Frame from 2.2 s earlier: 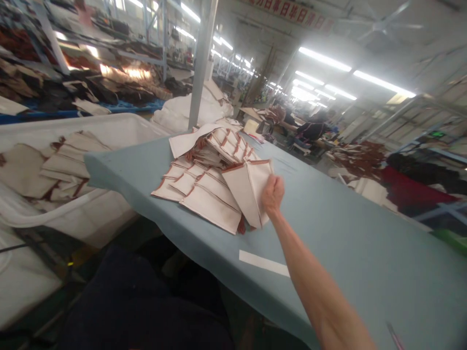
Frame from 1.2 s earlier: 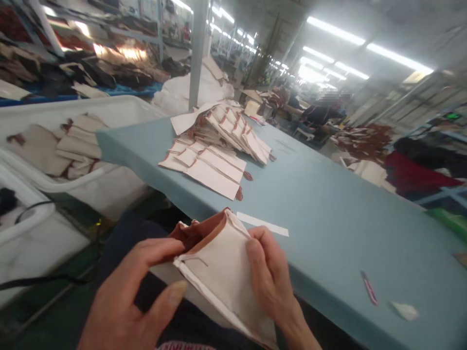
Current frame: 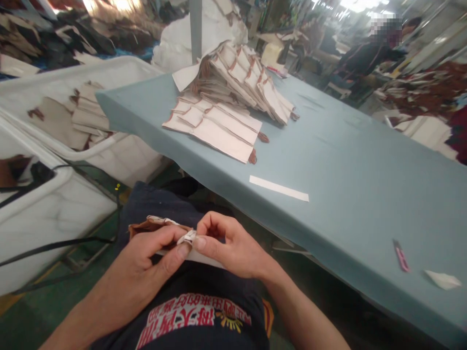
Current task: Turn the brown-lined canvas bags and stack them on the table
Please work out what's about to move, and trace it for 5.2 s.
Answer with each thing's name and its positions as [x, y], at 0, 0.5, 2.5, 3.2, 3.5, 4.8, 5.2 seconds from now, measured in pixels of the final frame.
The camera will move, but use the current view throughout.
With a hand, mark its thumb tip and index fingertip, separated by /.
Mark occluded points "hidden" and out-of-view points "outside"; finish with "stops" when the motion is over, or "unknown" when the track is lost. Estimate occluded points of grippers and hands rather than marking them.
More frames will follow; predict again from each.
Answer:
brown-lined cream canvas bag: [182, 241] [173, 251] hidden hidden [203, 262] [196, 273] [200, 279]
white fabric strip: [279, 189] [279, 189] [279, 190] [250, 209] [242, 211] [213, 242] [201, 238]
left hand: [189, 241]/[192, 254] [189, 243]/[182, 265] unknown
right hand: [178, 247]/[200, 243] [183, 242]/[193, 251] [259, 193]/[255, 191] [252, 187]/[242, 203] [248, 182]/[234, 196] [237, 223]/[238, 224] [195, 241]/[193, 242]

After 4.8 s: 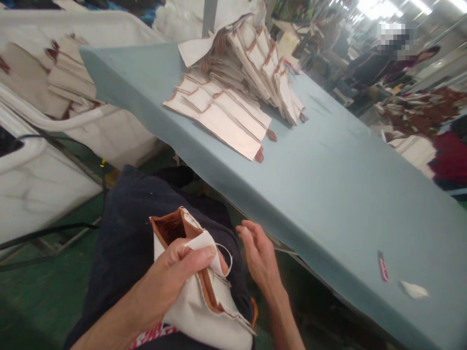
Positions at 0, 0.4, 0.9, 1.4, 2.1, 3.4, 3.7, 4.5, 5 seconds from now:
brown-lined cream canvas bag: [198, 290] [202, 294] [200, 296] [196, 288] [170, 294] [166, 296] [167, 297] [166, 295] [163, 296]
white fabric strip: [219, 251] [205, 247] [214, 272] [212, 260] [185, 280] [190, 271] [191, 271] [183, 271] [182, 271]
left hand: [227, 248]/[224, 278] [221, 260]/[218, 285] [217, 255]/[216, 249] [205, 264]/[181, 268] [176, 263]/[165, 298] [168, 266]/[164, 293] [171, 266]/[166, 293] [167, 263]/[163, 287] [167, 263]/[165, 289]
right hand: [239, 225]/[237, 225] [200, 251]/[196, 251] [213, 274]/[206, 274] [220, 256]/[213, 261] [183, 270]/[196, 288] [171, 275]/[185, 284] [172, 273]/[186, 282] [168, 273]/[183, 281] [168, 273]/[182, 282]

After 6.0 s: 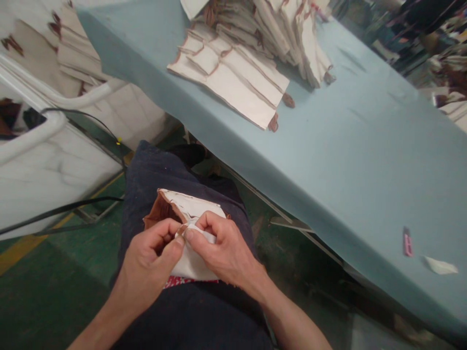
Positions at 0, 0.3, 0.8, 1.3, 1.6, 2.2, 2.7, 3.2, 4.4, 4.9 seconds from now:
brown-lined cream canvas bag: [187, 245] [188, 238] [186, 230] [186, 234] [186, 236] [183, 246] [179, 239] [189, 232] [178, 254] [147, 271]
white fabric strip: [201, 234] [205, 240] [203, 249] [231, 251] [231, 252] [175, 251] [166, 250] [194, 242] [208, 269] [183, 296]
left hand: [186, 236]/[185, 248] [185, 237]/[184, 254] [169, 248]/[167, 263] [171, 254]/[169, 272] [177, 245]/[179, 257] [158, 247]/[158, 263] [157, 243]/[153, 269] [183, 218]/[171, 242] [200, 224]/[157, 259] [181, 200]/[135, 241]
right hand: [183, 233]/[197, 241] [182, 234]/[197, 247] [167, 245]/[189, 256] [158, 244]/[192, 259] [177, 231]/[191, 249] [169, 233]/[182, 256] [167, 243]/[182, 263] [205, 251]/[221, 272] [268, 300]/[241, 209] [120, 256]/[166, 203]

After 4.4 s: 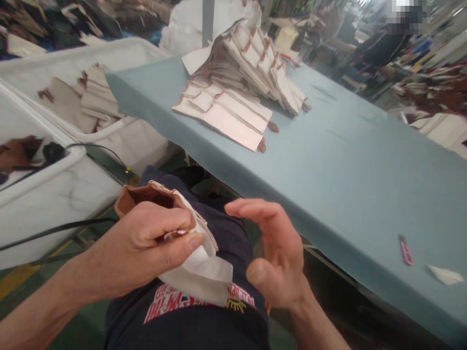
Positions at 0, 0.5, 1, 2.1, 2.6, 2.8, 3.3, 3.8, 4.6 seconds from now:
brown-lined cream canvas bag: [182, 255] [159, 266] [155, 263] [170, 251] [165, 266] [163, 268] [160, 272] [159, 272] [127, 263]
white fabric strip: [207, 266] [186, 286] [173, 267] [176, 261] [171, 264] [169, 272] [170, 277] [168, 285] [131, 301]
left hand: [200, 229]/[166, 260] [185, 210]/[150, 244] [153, 214]/[155, 234] unknown
right hand: [246, 273]/[232, 217] [140, 253]/[173, 215] [143, 236]/[194, 226] [144, 255]/[186, 236] [138, 224]/[182, 234] [131, 245]/[186, 240] [152, 237]/[173, 251] [146, 243]/[176, 253] [145, 251]/[152, 279]

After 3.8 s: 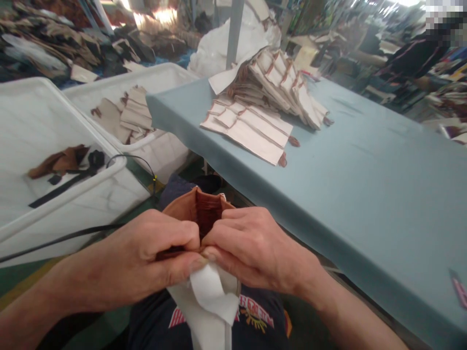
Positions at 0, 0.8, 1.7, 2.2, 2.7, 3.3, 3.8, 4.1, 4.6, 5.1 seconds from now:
brown-lined cream canvas bag: [203, 280] [184, 269] [195, 253] [201, 257] [204, 339] outside outside hidden [282, 317] [269, 260]
white fabric strip: [212, 294] [190, 303] [193, 303] [208, 318] outside outside outside hidden hidden hidden
left hand: [200, 250]/[172, 272] [192, 284]/[157, 278] [207, 268]/[173, 292] [197, 275]/[169, 308] outside [225, 273]/[174, 294] [151, 287]/[88, 330] unknown
right hand: [197, 252]/[214, 263] [197, 260]/[200, 286] [208, 280]/[211, 292] [218, 283]/[218, 302] [214, 326]/outside [212, 292]/[227, 276] [241, 296]/[238, 257] unknown

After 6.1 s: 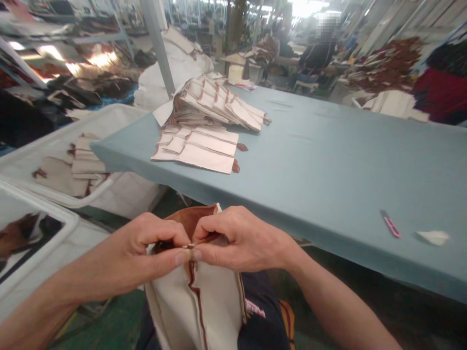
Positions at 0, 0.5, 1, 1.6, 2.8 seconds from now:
left hand: [191, 247]/[181, 270] [173, 240]/[179, 255] [169, 246]/[189, 248] [181, 247]/[190, 243] unknown
right hand: [188, 257]/[204, 257] [194, 245]/[204, 248] [193, 242]/[202, 246] [196, 250]/[200, 251] unknown

